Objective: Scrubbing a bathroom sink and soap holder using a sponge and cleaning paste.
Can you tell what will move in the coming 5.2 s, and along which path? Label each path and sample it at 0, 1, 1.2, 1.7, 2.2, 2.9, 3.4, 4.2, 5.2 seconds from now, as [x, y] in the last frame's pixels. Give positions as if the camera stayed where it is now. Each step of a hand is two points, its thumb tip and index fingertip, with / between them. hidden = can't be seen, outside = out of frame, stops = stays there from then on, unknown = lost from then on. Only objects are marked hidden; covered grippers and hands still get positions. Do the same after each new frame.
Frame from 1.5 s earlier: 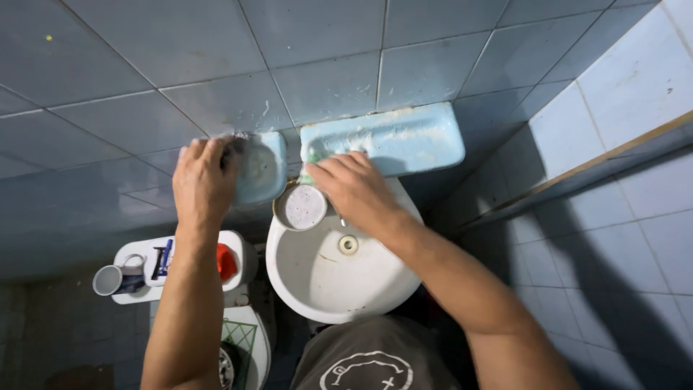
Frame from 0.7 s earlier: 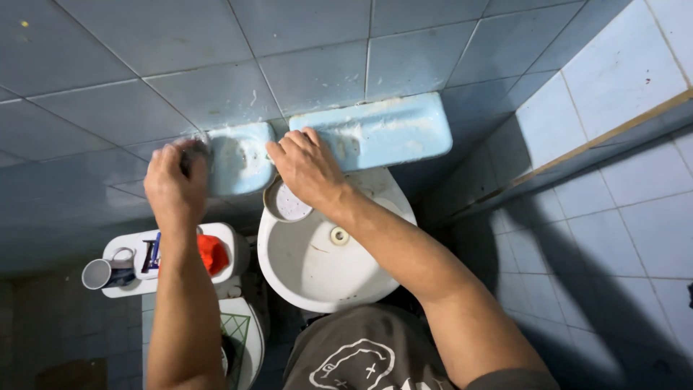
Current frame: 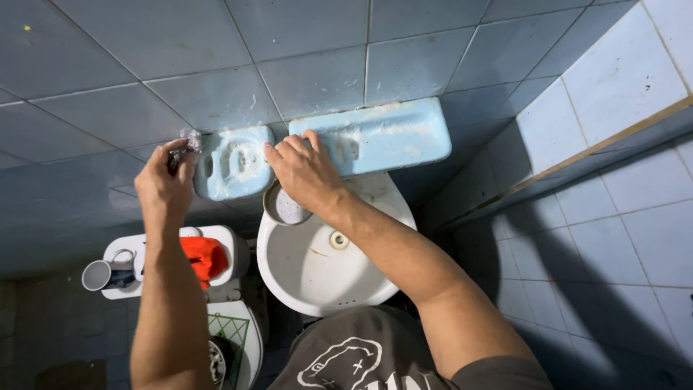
gray steel wool scrubber: [185, 146] [215, 152] [241, 167] [238, 166] [232, 156] hidden hidden hidden [232, 165]
left hand: [188, 154]/[177, 141] [207, 158]/[208, 150] [231, 175]/[237, 165] [236, 163]/[235, 156] [233, 155]/[225, 147] [236, 160]/[233, 165] [239, 155]/[237, 159] [238, 152]/[245, 144] [238, 175]/[235, 162]
right hand: [282, 161]/[268, 145] [298, 137]/[295, 124] [301, 133]/[298, 122] [302, 142]/[299, 131] [302, 140]/[299, 128] [303, 140]/[299, 128] [301, 141]/[298, 129] [303, 142]/[299, 129] [302, 148]/[299, 136]

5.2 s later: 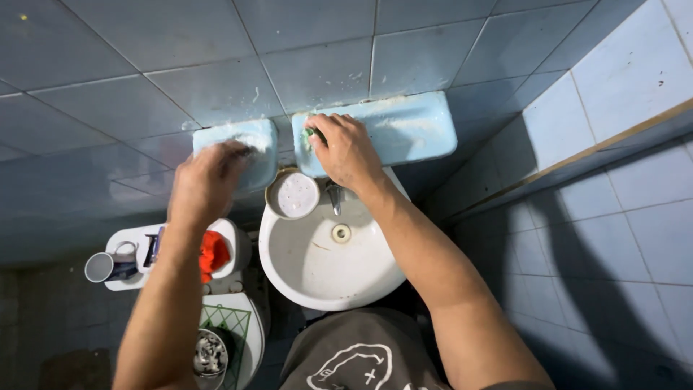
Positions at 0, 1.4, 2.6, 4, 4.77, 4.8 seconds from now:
gray steel wool scrubber: [238, 155] hidden [187, 153] [225, 149] [256, 174] [254, 174]
green sponge cloth: [312, 131] [313, 134] [337, 132] [337, 137] stops
left hand: [245, 165]/[242, 151] [285, 176]/[284, 171] [190, 154]/[195, 148] [230, 162]/[225, 138] [258, 192]/[249, 172] [258, 193]/[249, 172]
right hand: [311, 137]/[308, 125] [315, 139]/[310, 128] [345, 132]/[340, 124] [339, 147]/[336, 140] stops

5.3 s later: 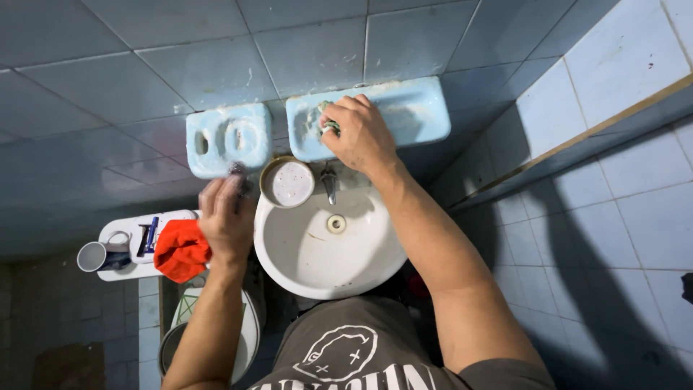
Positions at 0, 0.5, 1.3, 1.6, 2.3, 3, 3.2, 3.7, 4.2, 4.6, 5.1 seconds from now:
gray steel wool scrubber: [238, 178] [244, 161] [203, 135] [203, 141] [211, 124] [197, 124] [193, 123] [181, 123] [192, 123] [204, 125] [205, 129]
green sponge cloth: [328, 120] [326, 120] [324, 122] [326, 126] [324, 128] [321, 126] [322, 124] [347, 128] stops
left hand: [247, 192]/[237, 179] [252, 178]/[240, 165] [208, 149]/[198, 136] [207, 153]/[200, 147] [209, 128]/[208, 115] [236, 123]/[249, 113] [213, 123]/[224, 111] [182, 142]/[176, 120] [187, 142]/[187, 122] [196, 140]/[202, 128] [196, 139]/[204, 123]
right hand: [328, 129]/[326, 124] [328, 129]/[325, 124] [326, 131]/[325, 126] [325, 132]/[325, 127] [324, 135]/[324, 127] [325, 136]/[322, 129] [322, 136]/[319, 131] [257, 173]/[239, 142] [257, 186]/[264, 156] [259, 169]/[263, 156] [260, 156]/[265, 150]

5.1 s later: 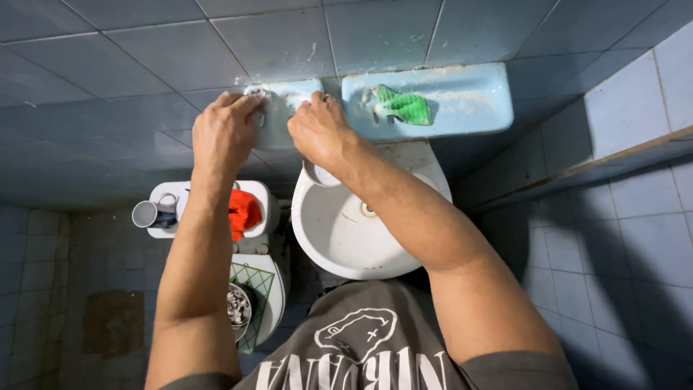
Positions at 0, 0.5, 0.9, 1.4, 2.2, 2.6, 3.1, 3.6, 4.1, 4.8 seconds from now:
gray steel wool scrubber: [258, 100] [265, 109] [262, 125] [273, 131] [250, 96] [316, 92] [311, 98] [309, 103] [302, 97] [313, 114]
left hand: [248, 109]/[257, 93] [263, 130]/[259, 104] [262, 143]/[245, 133] [273, 142]/[248, 104] [234, 98]/[235, 90] [301, 91]/[308, 82] [301, 95]/[302, 88] [296, 99]/[302, 85] [289, 95]/[295, 89] [300, 110]/[305, 99]
right hand: [305, 132]/[310, 127] [269, 146]/[283, 122] [276, 154]/[284, 125] [294, 128]/[290, 126] [301, 148]/[309, 139] [310, 150]/[313, 152] [303, 155]/[313, 152] [303, 157]/[313, 150] [307, 160]/[315, 152] [318, 149]/[316, 151]

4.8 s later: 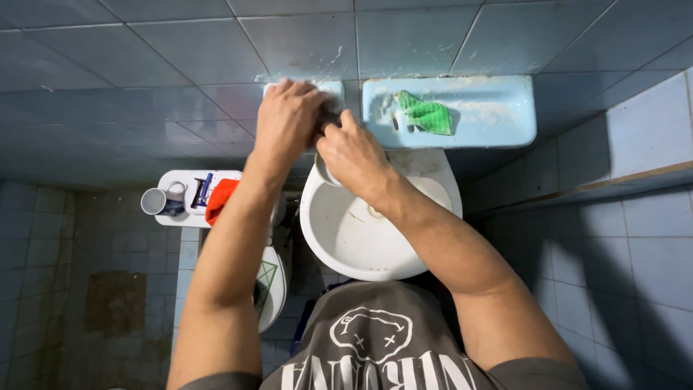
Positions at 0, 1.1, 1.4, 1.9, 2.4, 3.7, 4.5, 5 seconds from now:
gray steel wool scrubber: [328, 112] [323, 108] [319, 113] [317, 129] [318, 123] [322, 111] [327, 116] hidden
left hand: [315, 107]/[322, 96] [310, 107]/[317, 94] [310, 109]/[316, 98] [304, 126]/[311, 121] [306, 119]/[311, 116] [312, 106]/[316, 102] [314, 114]/[324, 108] [316, 88]/[325, 74]
right hand: [331, 148]/[329, 149] [333, 156]/[322, 145] [330, 159]/[316, 137] [339, 140]/[331, 135] [340, 141]/[341, 140] [340, 144]/[343, 133] [340, 141]/[339, 127] [340, 143]/[335, 125]

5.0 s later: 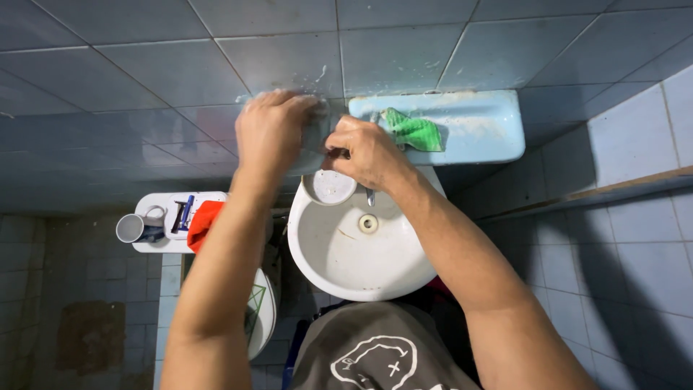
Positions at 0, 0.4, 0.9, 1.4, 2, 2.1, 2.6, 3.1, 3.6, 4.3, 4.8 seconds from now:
gray steel wool scrubber: hidden hidden hidden hidden [234, 124] [232, 128] [239, 163] [249, 158] [250, 152] [273, 139] [268, 135]
left hand: [304, 113]/[312, 99] [249, 114]/[258, 101] [278, 114]/[281, 100] [287, 114]/[291, 107] [234, 130]/[229, 117] [235, 132]/[229, 121] [240, 166]/[234, 155] [241, 161]/[240, 150] [251, 159]/[250, 147] [272, 147]/[276, 136] [273, 140]/[285, 127]
right hand: [330, 166]/[323, 149] [328, 170]/[318, 153] [327, 170]/[322, 153] [319, 173]/[323, 156] [305, 183]/[299, 152] [304, 182]/[298, 153] [303, 176]/[285, 144] [306, 172]/[287, 144] [304, 175]/[286, 141] [302, 212]/[300, 205] [274, 152]/[267, 154]

